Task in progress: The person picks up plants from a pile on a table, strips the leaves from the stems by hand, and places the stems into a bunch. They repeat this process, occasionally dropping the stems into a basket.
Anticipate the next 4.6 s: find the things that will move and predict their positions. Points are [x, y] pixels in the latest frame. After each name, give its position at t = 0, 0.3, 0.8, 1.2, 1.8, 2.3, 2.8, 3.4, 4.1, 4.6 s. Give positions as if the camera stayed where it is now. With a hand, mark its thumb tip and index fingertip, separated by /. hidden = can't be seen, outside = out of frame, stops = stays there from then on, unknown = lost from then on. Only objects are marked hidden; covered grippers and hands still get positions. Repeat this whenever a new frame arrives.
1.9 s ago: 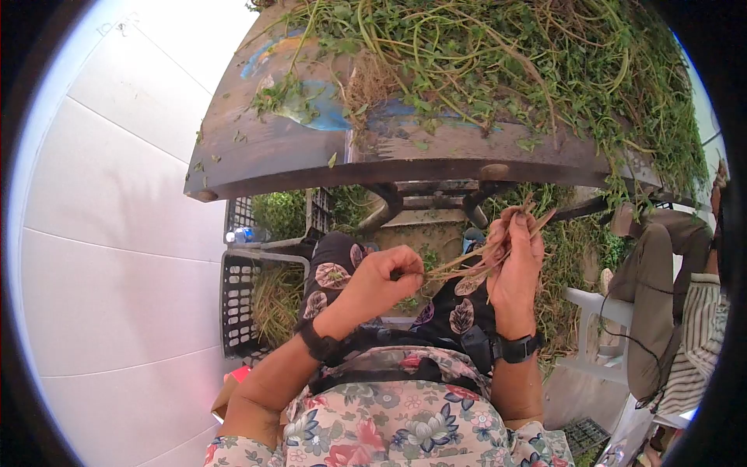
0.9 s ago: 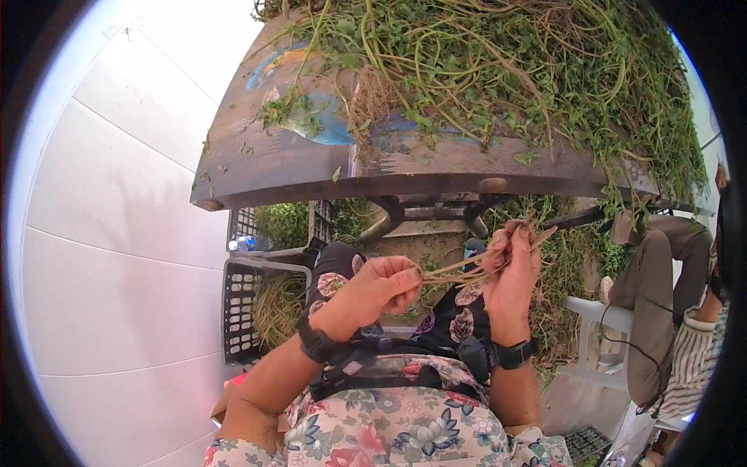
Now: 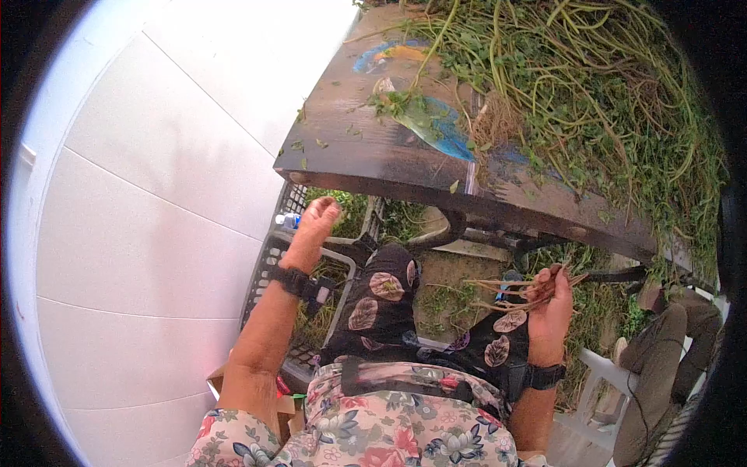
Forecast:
bunch of stripped stems: [523, 293] [496, 299] [512, 293] [461, 267] [362, 250] [306, 303] hidden hidden hidden hidden
leafy plant with bushy brown roots: [509, 91] [509, 91] [509, 91] [509, 91] [509, 91] [509, 91] [509, 91] [509, 91] [497, 66] [513, 75]
left hand: [338, 211]/[342, 210] [447, 289]/[457, 271] [508, 306]/[493, 318] [461, 255]/[481, 258] [361, 246]/[372, 258] [286, 278]/[285, 272] [316, 223]/[326, 225] [479, 153]/[480, 138] [479, 161]/[481, 147] [467, 149]/[468, 134]
right hand: [566, 271]/[555, 269] [523, 267]/[505, 267] [561, 260]/[543, 268] [545, 270]/[531, 273] [537, 298]/[532, 298] [534, 288]/[528, 292] [536, 286]/[529, 287] [585, 134]/[573, 131] [491, 102]/[495, 87] [539, 92]/[539, 86]

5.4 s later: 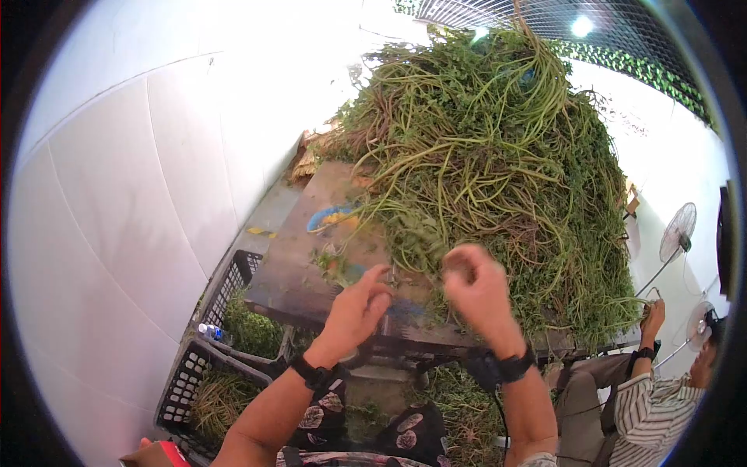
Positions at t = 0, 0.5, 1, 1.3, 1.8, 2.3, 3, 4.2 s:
leafy plant with bushy brown roots: [430, 251] [390, 276] [372, 289] [368, 313] [394, 337] [441, 337] [481, 364] [485, 415]
left hand: [386, 294]/[385, 273] [368, 285]/[377, 262] [350, 321]/[366, 305] [351, 378]/[363, 372] [398, 405]/[407, 392] [422, 300]/[435, 282] [415, 302]/[418, 298] [419, 302]/[416, 300]
right hand: [451, 277]/[453, 260] [401, 311]/[398, 293] [433, 273]/[432, 256] [437, 276]/[434, 260] [423, 354]/[424, 344] [465, 393]/[460, 385] [523, 423]/[525, 419] [538, 420]/[537, 419]

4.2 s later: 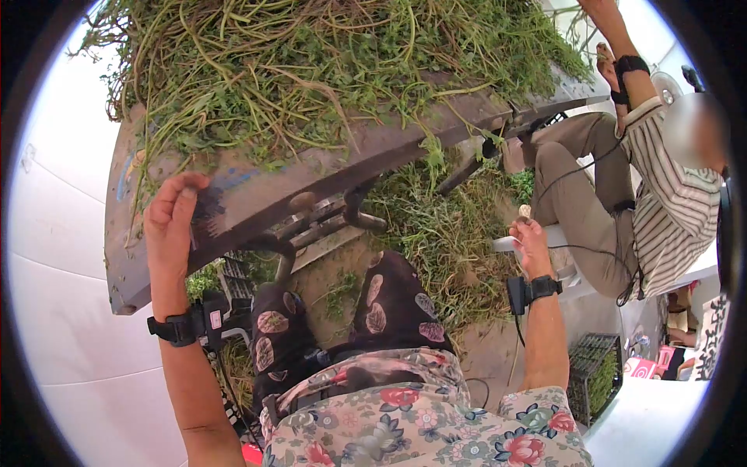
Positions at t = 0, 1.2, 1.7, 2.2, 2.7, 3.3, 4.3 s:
branching leafy plant with thin pale root: [166, 128] [166, 128] [166, 128] [166, 128] [166, 128] [166, 128] [229, 188]
left hand: [192, 188]/[202, 183] [187, 197]/[194, 186] [185, 197]/[190, 188] [182, 195]/[190, 188] [185, 197]/[187, 186] [162, 190]/[162, 176] [258, 307]/[254, 303]
right hand: [519, 221]/[518, 221] [262, 111]/[261, 107] [256, 74]/[265, 70] [235, 77]/[236, 73] [197, 105]/[196, 91] [215, 71]/[217, 53] [205, 237]/[212, 240]

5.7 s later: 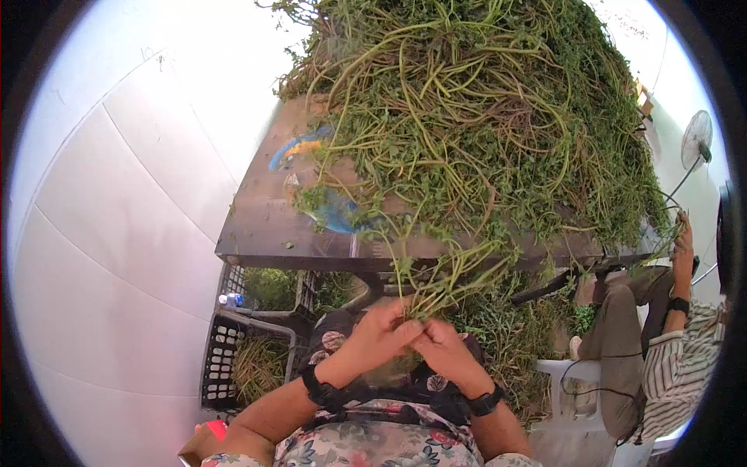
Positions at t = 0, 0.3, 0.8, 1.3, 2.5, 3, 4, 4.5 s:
branching leafy plant with thin pale root: [430, 294] [419, 298] [423, 309] [416, 331] [418, 343] [412, 341] [413, 347] [413, 361]
left hand: [416, 324]/[422, 316] [401, 320]/[409, 309] [395, 326]/[406, 321] [397, 344]/[400, 344] [406, 353]/[404, 345] [404, 344]/[397, 344] [404, 354]/[401, 346] [400, 350]/[397, 345]
right hand: [407, 330]/[400, 328] [411, 341]/[405, 329] [487, 303]/[482, 298] [489, 313]/[490, 295] [432, 350]/[427, 340] [424, 360]/[421, 336] [420, 346]/[422, 346] [476, 332]/[472, 328]

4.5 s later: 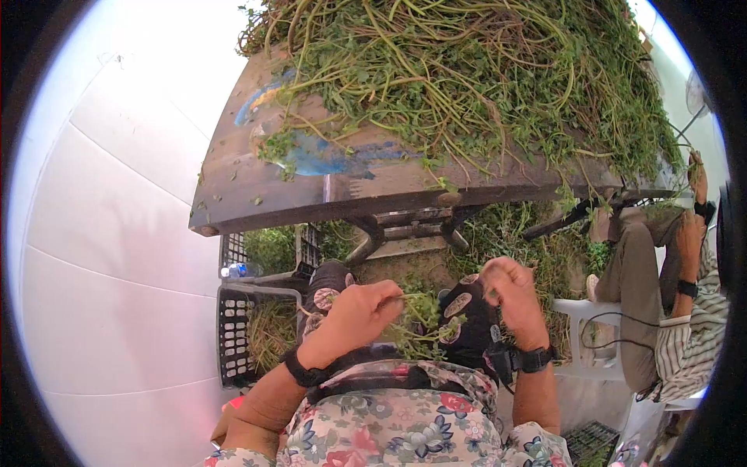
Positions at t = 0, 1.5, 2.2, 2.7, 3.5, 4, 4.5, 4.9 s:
branching leafy plant with thin pale root: [414, 318] [417, 320] [411, 316] [420, 300] [426, 310] [420, 303] [418, 291] [417, 299]
left hand: [399, 305]/[396, 299] [409, 315]/[396, 315] [392, 302]/[391, 302] [393, 309]/[396, 300] [402, 326]/[413, 312] [406, 306]/[402, 298] [401, 295]/[399, 290] [410, 307]/[403, 306]
right hand: [487, 277]/[482, 272] [439, 308]/[439, 302] [479, 261]/[475, 255] [438, 291]/[427, 291] [430, 282]/[433, 275] [431, 280]/[427, 278] [462, 267]/[457, 261] [426, 299]/[421, 288]

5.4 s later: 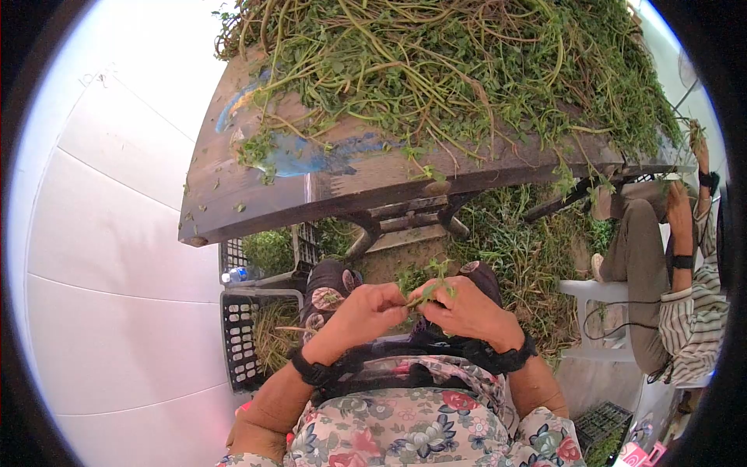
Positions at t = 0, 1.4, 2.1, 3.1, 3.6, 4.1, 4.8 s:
branching leafy plant with thin pale root: [413, 304] [413, 309] [407, 311] [411, 291] [405, 297] [385, 299] [406, 286]
left hand: [405, 315]/[398, 311] [401, 308]/[395, 318] [388, 309]/[386, 314] [393, 292]/[387, 290] [390, 288]/[386, 284] [376, 254]/[381, 264] [377, 254]/[381, 257]
right hand: [425, 308]/[416, 297] [433, 281]/[426, 271] [435, 299]/[426, 290] [451, 258]/[440, 264] [429, 294]/[424, 286] [446, 286]/[434, 279] [420, 283]/[416, 281]

